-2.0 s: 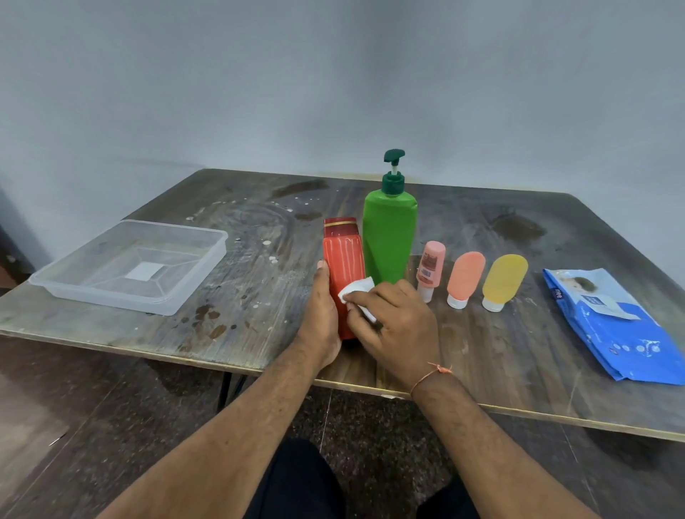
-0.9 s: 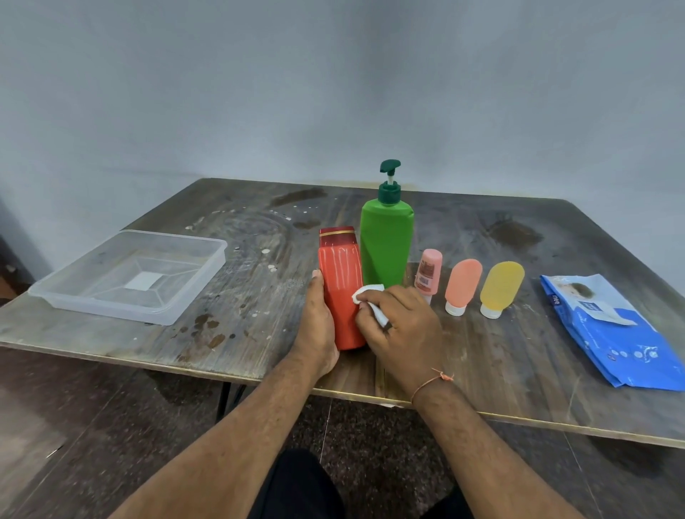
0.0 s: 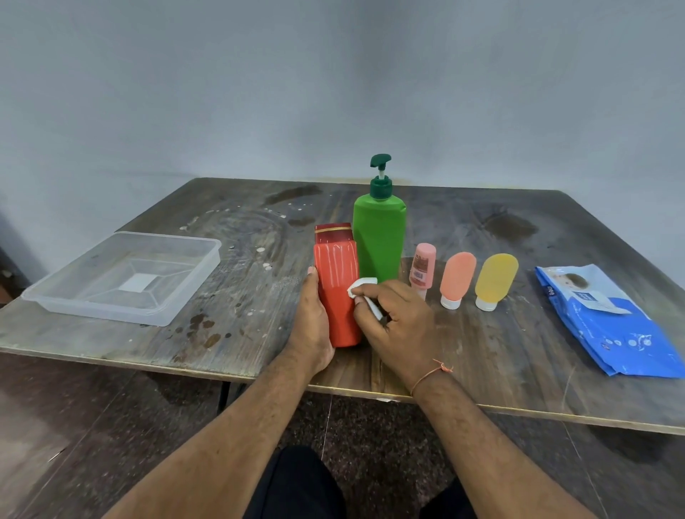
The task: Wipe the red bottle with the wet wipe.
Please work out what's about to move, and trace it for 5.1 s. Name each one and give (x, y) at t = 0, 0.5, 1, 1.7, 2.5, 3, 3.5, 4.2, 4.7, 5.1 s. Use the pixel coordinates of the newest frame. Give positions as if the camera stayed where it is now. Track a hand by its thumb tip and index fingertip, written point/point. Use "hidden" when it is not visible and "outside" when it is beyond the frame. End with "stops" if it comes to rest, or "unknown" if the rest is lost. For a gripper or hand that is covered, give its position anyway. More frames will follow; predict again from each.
white wet wipe: (363, 289) (371, 288) (363, 286) (359, 291) (366, 286) (349, 295) (355, 287) (347, 281) (341, 282) (347, 279)
left hand: (314, 271)/(356, 277) (319, 273)/(361, 277) (319, 272)/(361, 276) (321, 274)/(363, 278) (322, 278)/(365, 280) stops
right hand: (365, 296)/(359, 287) (372, 291)/(369, 285) (362, 294)/(358, 286) (359, 298)/(355, 294) (367, 292)/(363, 287) (349, 305)/(344, 299) (357, 293)/(352, 289) (348, 290)/(344, 287) (340, 300)/(338, 296) (348, 289)/(347, 288)

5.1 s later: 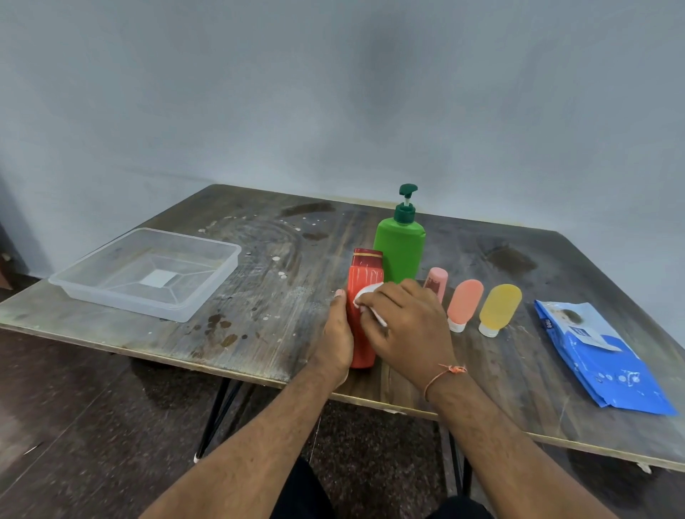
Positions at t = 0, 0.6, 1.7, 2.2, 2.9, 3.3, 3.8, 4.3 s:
white wet wipe: (367, 293) (366, 294) (387, 289) (387, 281) (389, 273) (387, 273) (392, 282) (396, 275)
left hand: (340, 292)/(378, 298) (338, 293)/(377, 298) (334, 288)/(383, 301) (336, 287)/(384, 306) (340, 287)/(385, 307) (342, 288)/(390, 308) (346, 289)/(392, 313) (346, 290)/(389, 315)
right hand: (368, 303)/(366, 302) (367, 304)/(363, 301) (387, 296)/(382, 292) (391, 291)/(385, 286) (394, 285)/(390, 279) (392, 286)/(388, 281) (395, 294)/(392, 289) (398, 285)/(395, 280)

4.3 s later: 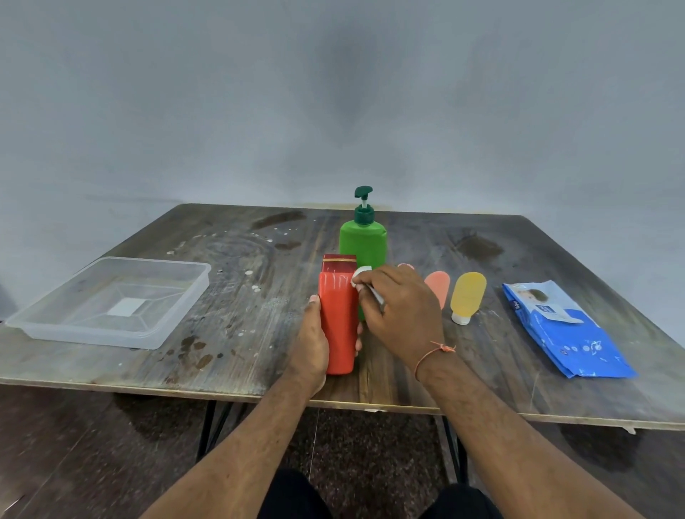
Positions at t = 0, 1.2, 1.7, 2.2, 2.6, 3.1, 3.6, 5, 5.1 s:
white wet wipe: (362, 276) (351, 281) (356, 270) (347, 284) (349, 282) (342, 269) (344, 290) (364, 266) (355, 265)
left hand: (316, 296)/(362, 315) (319, 297)/(364, 314) (318, 300)/(361, 320) (322, 300)/(361, 311) (326, 300)/(360, 306) (324, 291)/(359, 308) (321, 293)/(365, 306) (331, 296)/(365, 314) (330, 296)/(366, 314)
right hand: (365, 285)/(362, 280) (352, 295)/(347, 291) (358, 280)/(353, 278) (348, 295)/(345, 292) (349, 287)/(349, 286) (343, 285)/(339, 281) (346, 305)/(344, 304) (365, 278)/(358, 273) (357, 280)/(349, 273)

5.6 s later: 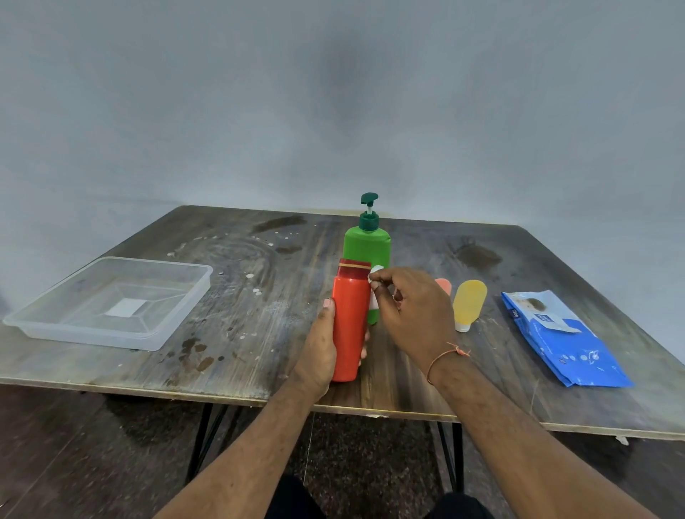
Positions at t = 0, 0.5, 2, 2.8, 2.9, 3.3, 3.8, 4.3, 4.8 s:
red bottle: (350, 320) (346, 323) (344, 314) (322, 310) (323, 310) (319, 310) (314, 318) (310, 307) (311, 308)
white wet wipe: (376, 275) (351, 266) (350, 327) (350, 357) (348, 357) (350, 353) (347, 346) (345, 348) (350, 354)
left hand: (329, 299)/(367, 317) (327, 305)/(365, 328) (317, 302)/(360, 315) (304, 306)/(339, 312) (308, 306)/(334, 302) (315, 303)/(321, 306) (286, 305)/(328, 304) (287, 292)/(323, 291) (290, 291)/(334, 298)
right hand: (379, 283)/(375, 278) (354, 287)/(351, 284) (354, 344)/(345, 340) (353, 341)/(347, 334) (349, 344)/(344, 333) (348, 347)/(344, 332) (346, 344)/(345, 331) (347, 350)/(343, 346) (342, 349)/(342, 348)

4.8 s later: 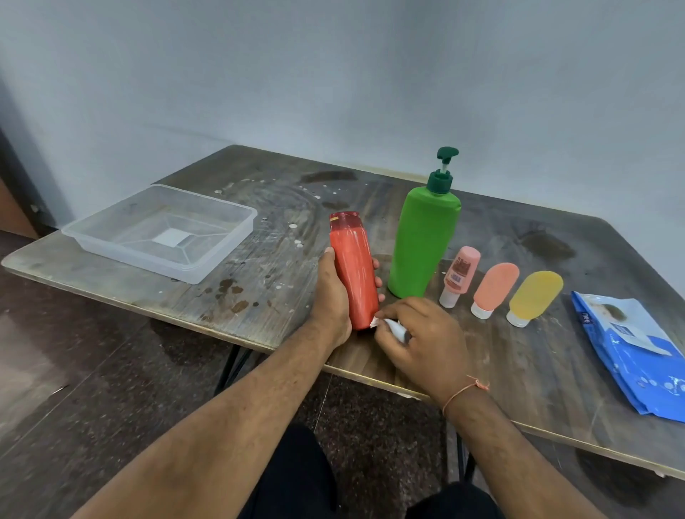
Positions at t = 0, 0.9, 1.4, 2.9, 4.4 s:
white wet wipe: (390, 326) (370, 313) (375, 318) (377, 301) (378, 309)
right hand: (382, 319)/(382, 318) (368, 324)/(366, 320) (371, 323)/(371, 322) (375, 308)/(373, 300) (381, 313)/(380, 309)

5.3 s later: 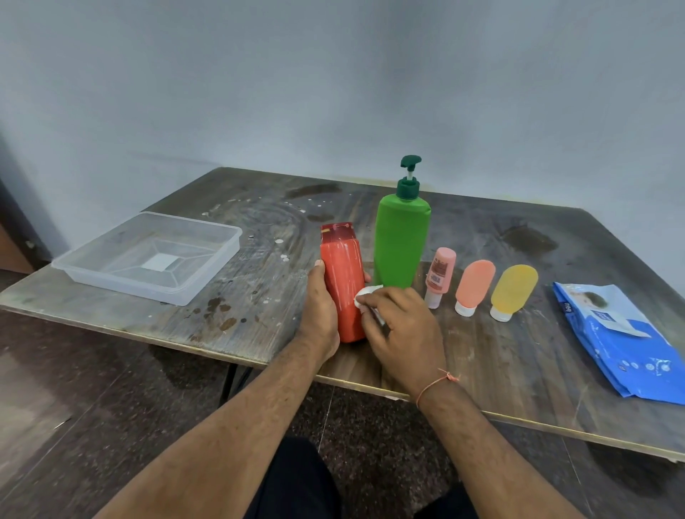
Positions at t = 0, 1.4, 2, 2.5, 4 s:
right hand: (368, 306)/(364, 298) (358, 317)/(352, 309) (357, 314)/(348, 302) (364, 312)/(358, 305) (375, 301)/(368, 292)

